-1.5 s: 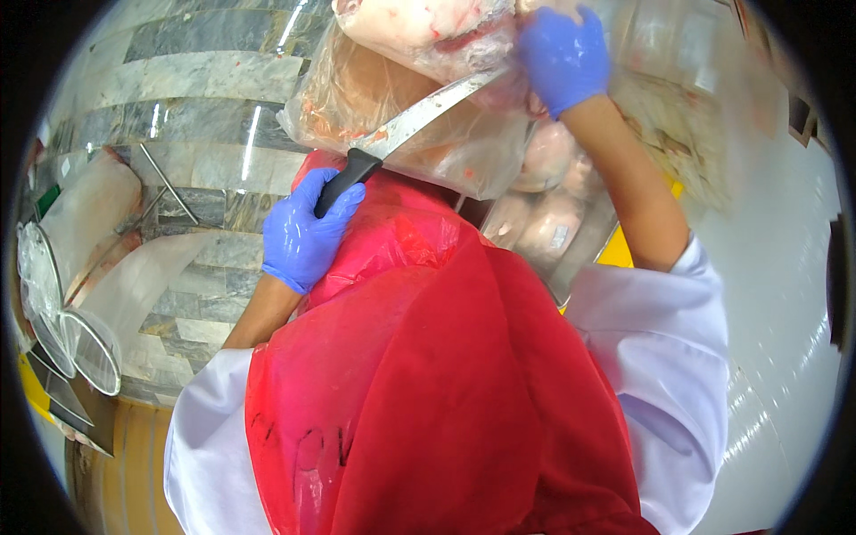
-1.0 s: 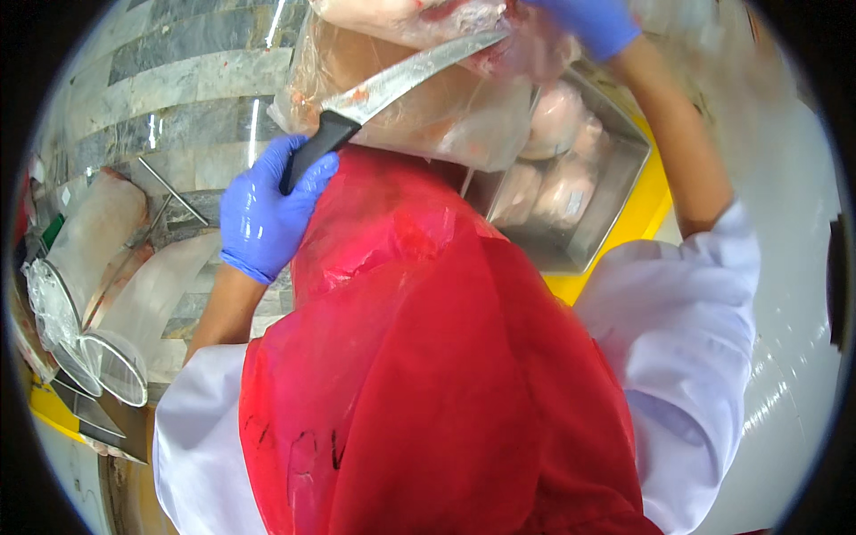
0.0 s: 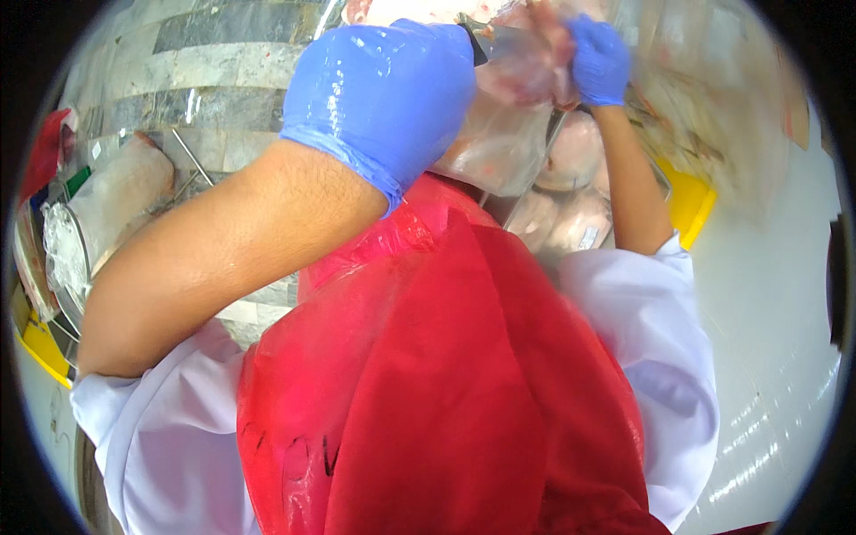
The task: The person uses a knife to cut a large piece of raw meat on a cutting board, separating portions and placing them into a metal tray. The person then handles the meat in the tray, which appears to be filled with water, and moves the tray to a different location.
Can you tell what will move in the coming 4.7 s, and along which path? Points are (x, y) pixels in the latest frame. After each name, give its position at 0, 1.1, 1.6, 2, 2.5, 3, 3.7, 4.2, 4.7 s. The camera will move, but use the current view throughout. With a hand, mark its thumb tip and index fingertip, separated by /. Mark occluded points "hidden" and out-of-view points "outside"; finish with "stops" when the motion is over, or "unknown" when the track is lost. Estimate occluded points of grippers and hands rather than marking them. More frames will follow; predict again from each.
black-handled butcher knife: (479, 45) (474, 99) (389, 52) (446, 14) outside outside outside outside outside
large piece of raw meat: (502, 47) (492, 66) (477, 66) (528, 49) (488, 49) (485, 38) (492, 53) (470, 49) (469, 40)
clear plastic wrap: (528, 60) (543, 55) (535, 66) (547, 53) (496, 63) (480, 67) (485, 69) (457, 75) (454, 65)
left hand: (458, 78)/(439, 57) (454, 168)/(423, 137) (350, 107)/(355, 45) outside outside outside outside outside outside
right hand: (577, 29)/(573, 21) (578, 5)/(576, 8) (586, 52)/(582, 49) (620, 39)/(619, 38) (579, 8)/(554, 0) (578, 10)/(552, 4) (577, 5)/outside (561, 5)/outside (566, 5)/(546, 1)

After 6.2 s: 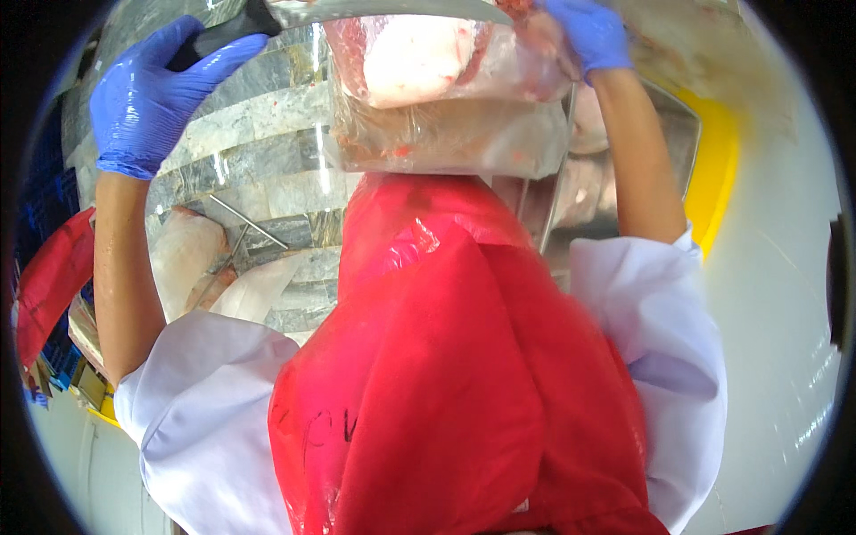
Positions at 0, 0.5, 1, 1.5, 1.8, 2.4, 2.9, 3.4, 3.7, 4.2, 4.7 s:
black-handled butcher knife: (334, 11) outside (433, 35) (398, 34) (411, 30) (423, 52) outside outside outside outside outside
large piece of raw meat: (448, 53) (459, 44) (447, 26) stops
clear plastic wrap: (495, 60) (503, 53) (489, 51) (499, 43) (503, 42) (500, 48) (504, 43) (510, 47) (510, 54) (511, 54) (517, 44)
left hand: (240, 41)/(189, 35) (367, 22)/outside (382, 97)/(364, 60) (336, 96)/(315, 60) (354, 88)/(331, 52) (369, 123)/(365, 75) (358, 54)/outside outside outside unknown
right hand: (546, 4)/(536, 5) outside outside outside (532, 4)/(543, 18) (564, 13)/(561, 9) (568, 25)/(566, 24) (556, 28)/(561, 30) (552, 28)/(559, 29) (554, 43)/(558, 31) (564, 31)/(569, 29)

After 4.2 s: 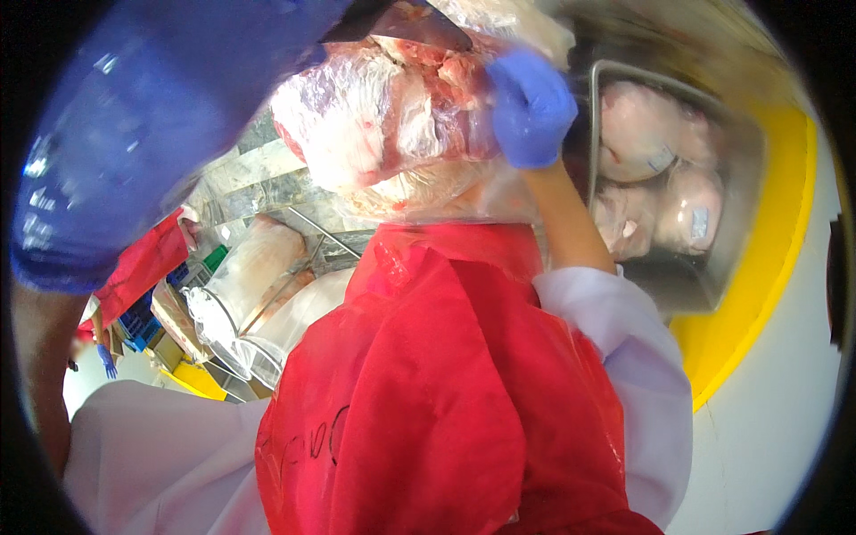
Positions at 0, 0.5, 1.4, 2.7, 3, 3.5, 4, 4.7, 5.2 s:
black-handled butcher knife: (395, 20) (347, 7) (380, 37) outside (253, 60) (234, 127) (236, 117) (294, 81) (322, 111)
large piece of raw meat: (415, 94) (415, 94) (415, 94) (415, 94) (415, 94) (415, 94) (415, 94) (416, 74) (425, 78)
clear plastic wrap: (448, 114) (454, 99) (460, 94) (459, 92) (450, 81) (470, 63) (475, 66) (473, 63) (488, 58)
left hand: (262, 50)/outside (248, 19)/outside (322, 60)/(281, 25) outside (190, 96)/(151, 76) (196, 174)/(172, 161) (175, 161)/(154, 140) (255, 130)/(230, 118) (303, 162)/(278, 155)
right hand: (504, 81)/(497, 67) (513, 61)/(515, 58) (520, 54)/(521, 53) (483, 67)/(505, 52) (478, 64)/(475, 56) (510, 51)/(502, 46) outside outside outside

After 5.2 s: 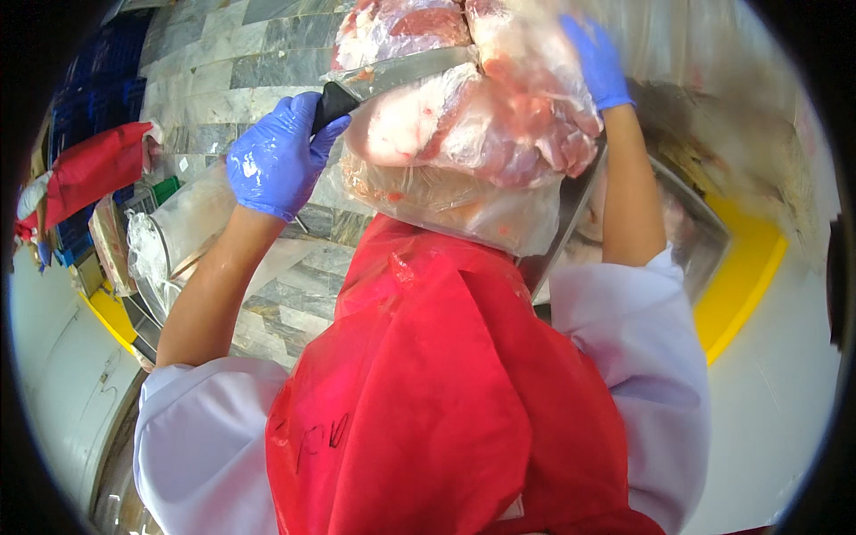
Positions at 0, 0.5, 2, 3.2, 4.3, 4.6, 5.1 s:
black-handled butcher knife: (385, 78) (385, 81) (385, 27) (411, 19) (318, 9) (388, 21) (395, 55)
large piece of raw meat: (468, 87) (468, 76) (458, 73) (411, 90) (373, 70) (438, 75) (471, 104)
clear plastic wrap: (528, 94) (531, 73) (526, 81) (536, 89) (557, 54) (560, 70) (565, 111)
left hand: (343, 119)/(318, 100) (350, 124)/(328, 111) (345, 54)/(325, 38) (376, 32)/(358, 14) (284, 25)/(263, 11) (337, 17)/(312, 21) (370, 80)/(340, 67)
right hand: (579, 40)/(564, 14) (567, 16)/(570, 4) (558, 2)/outside (556, 56)/(560, 20) outside outside (590, 15)/outside

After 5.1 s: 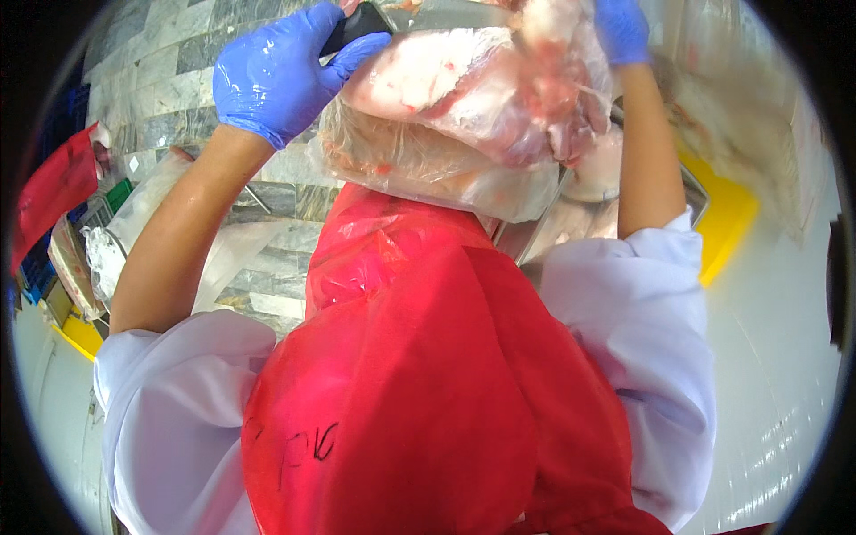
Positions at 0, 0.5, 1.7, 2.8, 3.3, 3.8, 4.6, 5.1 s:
black-handled butcher knife: (408, 16) outside (426, 43) (427, 45) (430, 48) (417, 48) (441, 50) (420, 41)
large piece of raw meat: (484, 74) (498, 54) (500, 26) (502, 51) (500, 52) (489, 47) (508, 63) (522, 63)
clear plastic wrap: (562, 80) (572, 62) (579, 39) (579, 99) (582, 96) (551, 100) (537, 157) (543, 153)
left hand: (379, 43)/(337, 29) outside (396, 72)/(345, 63) (381, 70)/(336, 44) (377, 72)/(326, 55) (373, 76)/(316, 61) (397, 72)/(345, 51) (384, 70)/(333, 52)
right hand: outside (606, 2)/outside outside (628, 58)/(620, 65) (663, 69)/(633, 66) (595, 51)/(572, 44) (566, 138)/(560, 131) (589, 137)/(568, 138)

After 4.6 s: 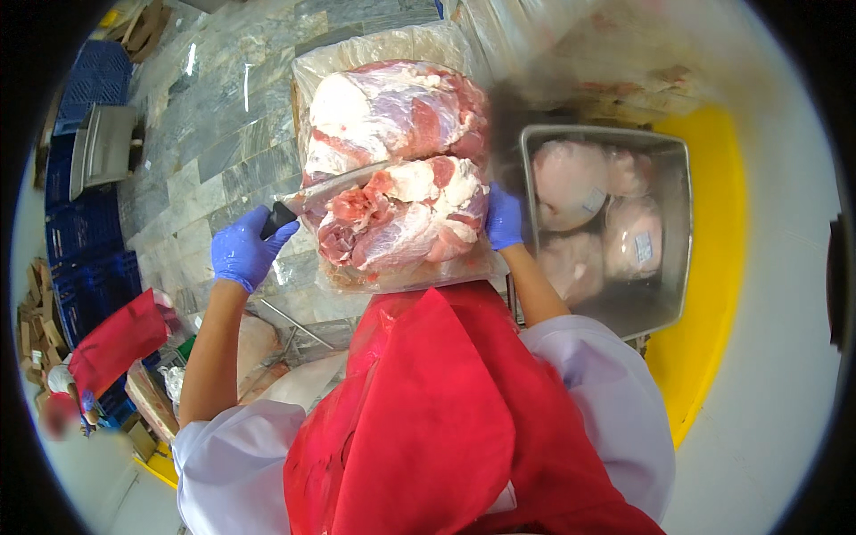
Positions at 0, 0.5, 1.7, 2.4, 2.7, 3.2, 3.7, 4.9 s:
black-handled butcher knife: (318, 195) (308, 196) (312, 145) (283, 189) (272, 190) (270, 213) (183, 234) (246, 165)
large piece of raw meat: (399, 163) (373, 157) (380, 160) (403, 166) (398, 166) (384, 161) (360, 172) (365, 162)
clear plastic wrap: (475, 221) (469, 216) (463, 183) (471, 159) (446, 133) (388, 118) (294, 201) (584, 291)
left hand: (294, 227)/(265, 227) (290, 229)/(263, 229) (280, 159)/(261, 141) (257, 209)/(245, 192) (241, 205)/(228, 184) (250, 242)/(233, 230) (172, 274)/(163, 269) (250, 205)/(239, 198)
right hand: (487, 190)/(484, 186) (496, 176)/(488, 188) (482, 152)/(491, 153) (484, 88)/(496, 108) (432, 40)/(435, 40) (318, 41)/(326, 31) (248, 138)/(299, 154) unknown

